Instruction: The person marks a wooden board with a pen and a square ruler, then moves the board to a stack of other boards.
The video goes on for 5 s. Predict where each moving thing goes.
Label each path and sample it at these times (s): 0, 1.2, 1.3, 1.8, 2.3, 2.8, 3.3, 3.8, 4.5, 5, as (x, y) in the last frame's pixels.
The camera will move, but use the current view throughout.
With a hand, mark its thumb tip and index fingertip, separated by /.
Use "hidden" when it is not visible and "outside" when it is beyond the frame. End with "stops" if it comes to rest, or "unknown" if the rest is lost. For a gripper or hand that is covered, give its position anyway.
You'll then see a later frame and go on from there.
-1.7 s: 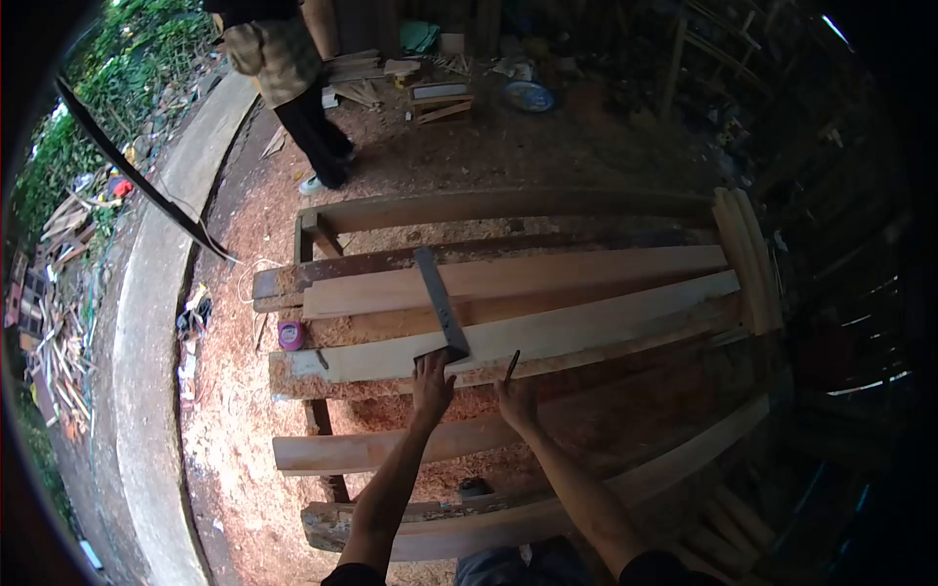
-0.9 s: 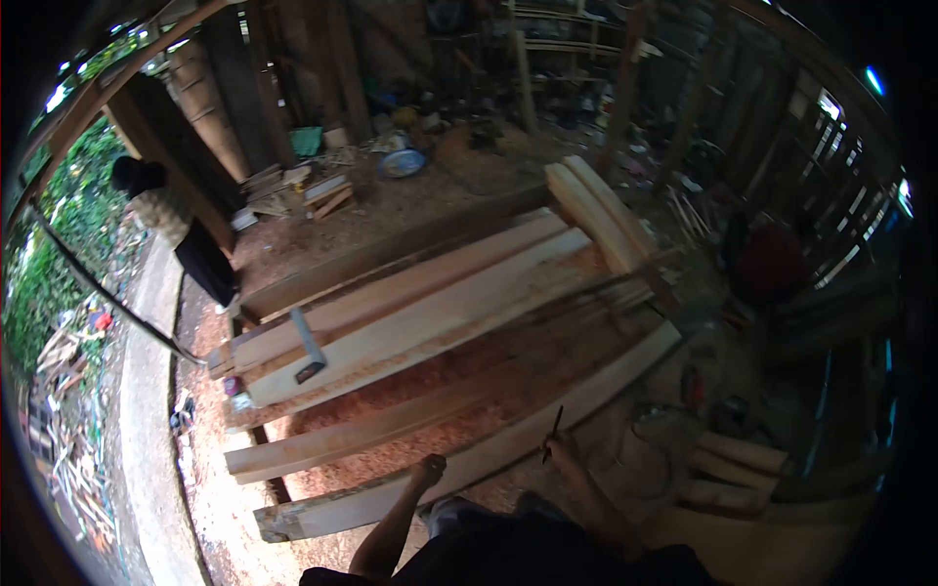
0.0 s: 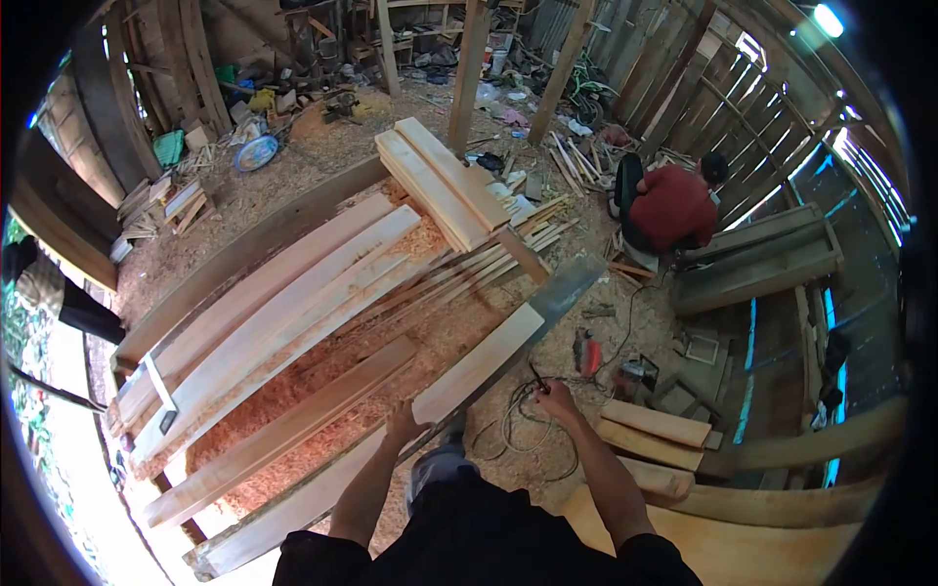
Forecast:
black pen: (538, 378) (470, 352) (470, 351) (472, 350) (457, 336) (462, 363) (442, 380) (450, 381) (451, 385) (442, 375)
long pale wooden board: (384, 439) (381, 451) (380, 454) (401, 434) (399, 428) (399, 446) (371, 473) (349, 477) (391, 445) (394, 446)
left hand: (434, 423)/(411, 400) (426, 434)/(399, 405) (424, 436)/(398, 407) (402, 425)/(382, 399) (400, 431)/(377, 410) (407, 438)/(391, 427) (346, 492)/(331, 478) (324, 495)/(321, 486) (333, 495)/(324, 470) (324, 488)/(324, 470)
right hand: (536, 392)/(537, 392) (494, 363)/(460, 335) (494, 364)/(467, 339) (496, 358)/(473, 338) (480, 346)/(458, 325) (476, 367)/(463, 353) (454, 384)/(441, 376) (459, 378)/(451, 372) (472, 382)/(456, 373) (461, 372)/(444, 362)

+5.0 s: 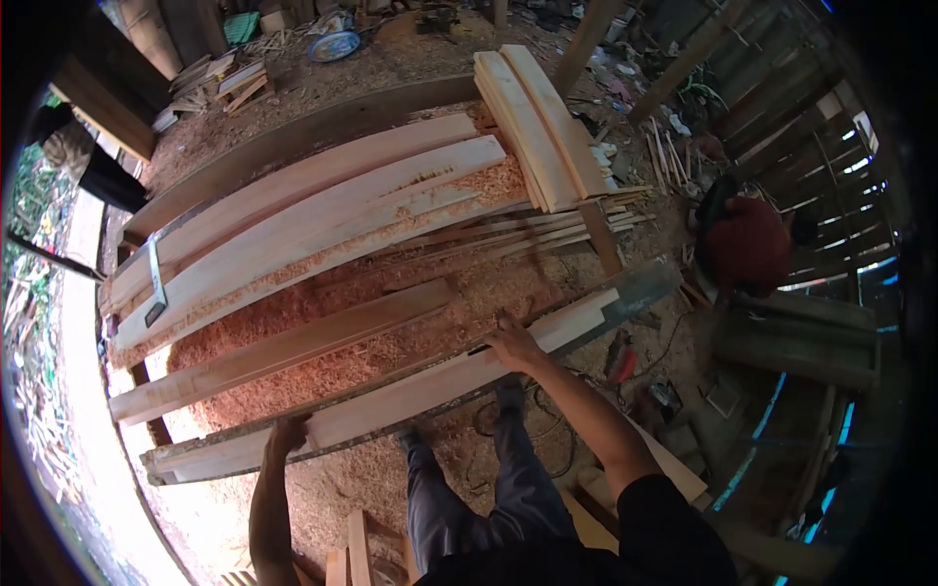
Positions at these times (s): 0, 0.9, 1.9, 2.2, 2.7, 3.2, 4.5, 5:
black pen: (479, 349) (481, 349) (485, 352) (480, 344) (480, 356) (483, 365) (489, 370) (489, 379)
long pale wooden board: (396, 409) (364, 412) (394, 397) (400, 386) (397, 386) (411, 396) (381, 410) (367, 410)
left hand: (303, 436)/(308, 415) (320, 407)/(318, 395) (342, 437)/(329, 419) (343, 432)/(321, 414) (343, 436)/(325, 416) (347, 448)/(350, 428) (326, 463)/(305, 415) (320, 443)/(315, 418)
right hand: (502, 353)/(486, 335) (491, 350)/(488, 335) (499, 356)/(494, 339) (493, 351)/(489, 336) (494, 360)/(494, 348) (508, 373)/(499, 354) (510, 378)/(495, 347) (515, 386)/(495, 361)

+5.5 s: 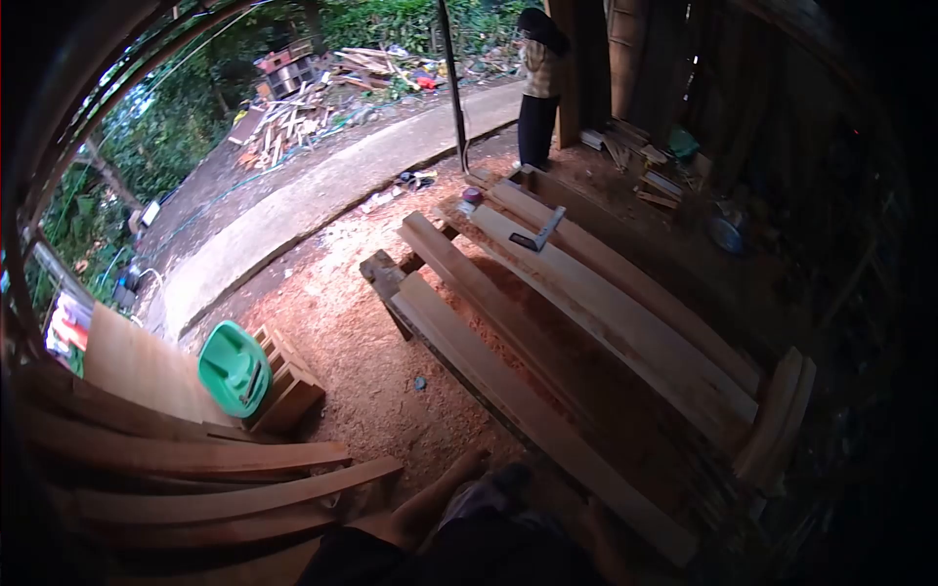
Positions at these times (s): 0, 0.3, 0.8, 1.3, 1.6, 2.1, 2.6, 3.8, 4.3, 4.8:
steel try square with black handle: (545, 231) (545, 231) (545, 231) (545, 231) (545, 231) (545, 231) (545, 231) (521, 237) (472, 254) (443, 327)
black pen: (587, 507) (564, 505) (522, 462) (476, 413) (474, 389) (471, 350) (454, 335) (518, 266) (458, 291) (425, 360)
left hand: (488, 464)/(491, 453) (424, 510)/(421, 505) (370, 475)/(369, 472) (343, 424)/(345, 425) (332, 383)/(334, 385) (331, 320)/(334, 319) (383, 259)/(385, 262) (484, 251)/(494, 246) (417, 267)/(427, 271) (387, 351)/(404, 340)
right hand: (583, 505)/(591, 496) (566, 519)/(570, 510) (546, 503)/(555, 498) (472, 423)/(476, 420) (491, 426)/(496, 428) (462, 353)/(464, 359) (446, 332)/(451, 342) (508, 262)/(505, 266) (447, 285)/(442, 291) (413, 349)/(412, 353)

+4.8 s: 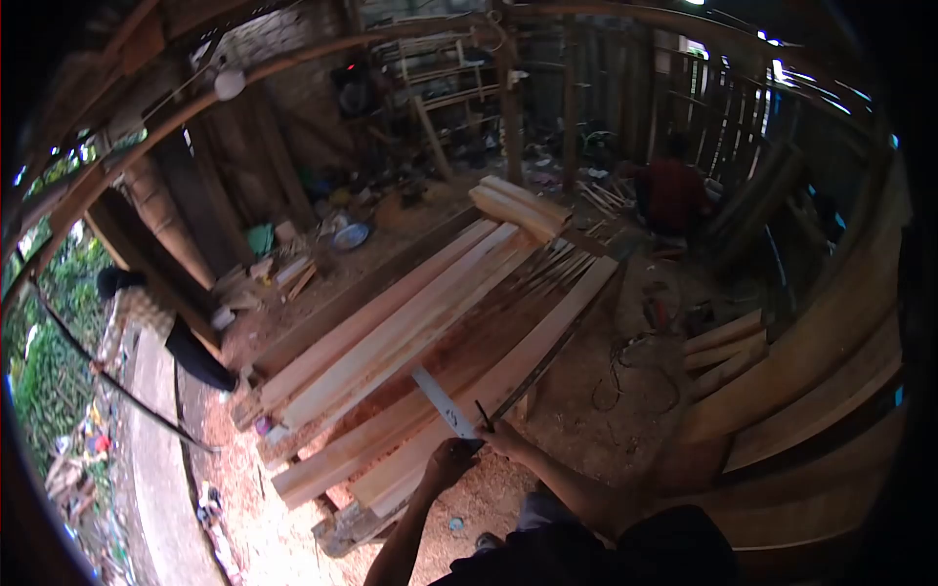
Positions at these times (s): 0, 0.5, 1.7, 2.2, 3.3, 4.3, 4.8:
steel try square with black handle: (447, 409) (567, 324) (615, 248) (612, 242) (586, 262) stops
black pen: (484, 416) (590, 347) (659, 240) (647, 238) (624, 269) (619, 275) (620, 266)
left hand: (475, 458)/(462, 444) (566, 348)/(566, 343) (624, 260)/(626, 262) (631, 246)/(630, 250) (596, 266)/(591, 266) (591, 266)/(586, 267) (597, 261)/(593, 263)
right hand: (474, 429)/(475, 434) (587, 354)/(586, 361) (658, 243)/(659, 246) (645, 240)/(648, 246) (618, 270)/(618, 276) (614, 275)/(614, 282) (620, 269)/(628, 276)

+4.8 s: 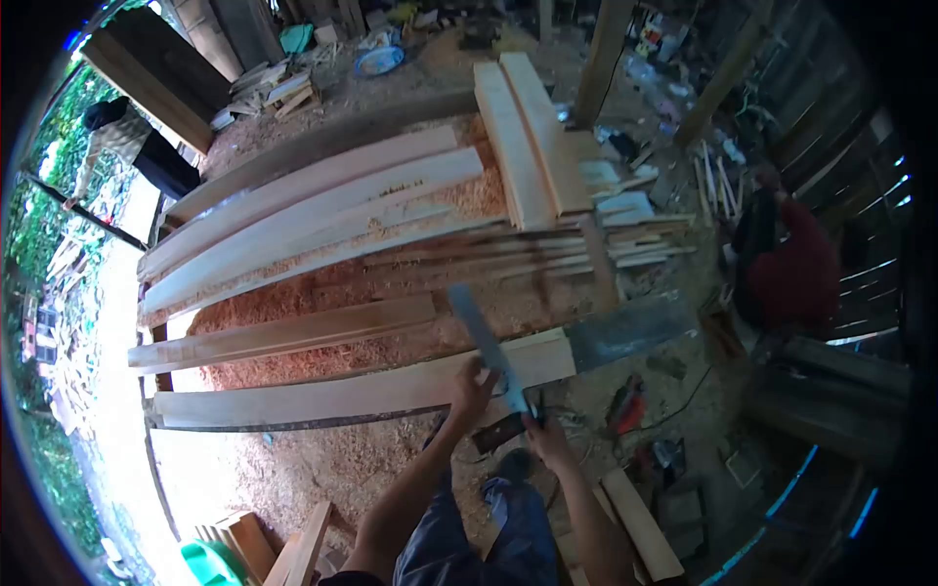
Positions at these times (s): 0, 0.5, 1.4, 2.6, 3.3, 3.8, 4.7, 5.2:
steel try square with black handle: (491, 353) (357, 491) (189, 506) (147, 443) (151, 440) (151, 438) (159, 445) (161, 454)
black pen: (541, 409) (455, 480) (179, 458) (143, 415) (158, 420) (160, 438) (189, 473) (192, 486)
left hand: (497, 373)/(489, 368) (266, 480)/(272, 471) (188, 535)/(194, 529) (145, 460)/(150, 458) (141, 448)/(146, 447) (146, 440)/(151, 438) (179, 500)/(186, 489) (166, 472)/(174, 466)
right hand: (527, 418)/(532, 436) (444, 502)/(444, 471) (181, 473)/(192, 473) (141, 423)/(149, 422) (155, 428)/(165, 431) (156, 445)/(165, 438) (190, 486)/(195, 482) (194, 498)/(198, 494)

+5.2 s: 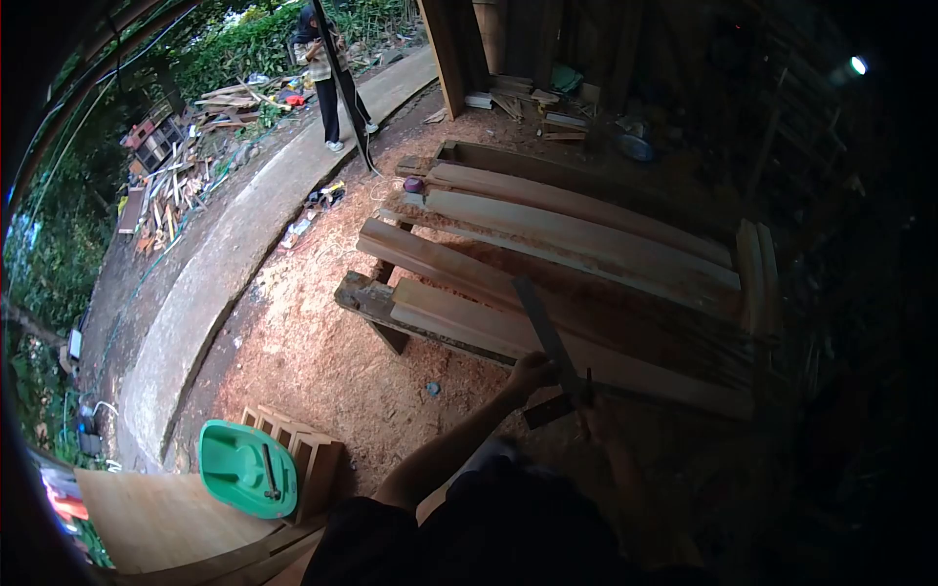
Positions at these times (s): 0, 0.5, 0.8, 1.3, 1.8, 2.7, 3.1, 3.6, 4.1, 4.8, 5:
steel try square with black handle: (550, 341) (625, 353) (679, 380) (750, 403) stops
black pen: (588, 385) (649, 402) (699, 421) (755, 450) (748, 444) (747, 436) stops
left hand: (554, 361)/(556, 360) (623, 365)/(620, 359) (674, 392)/(674, 385) (746, 412)/(741, 412) (740, 404)/(736, 404) (749, 394)/(746, 383) (748, 394)/(745, 389) (748, 394)/(745, 388) (748, 394)/(745, 388) (749, 408)/(755, 400) (747, 415)/(753, 401)
right hand: (574, 399)/(575, 397) (635, 406)/(635, 406) (690, 423)/(687, 424) (751, 447)/(742, 453) (751, 438)/(741, 441) (752, 428)/(745, 426) (751, 426)/(747, 424) (749, 427)/(744, 424) stops

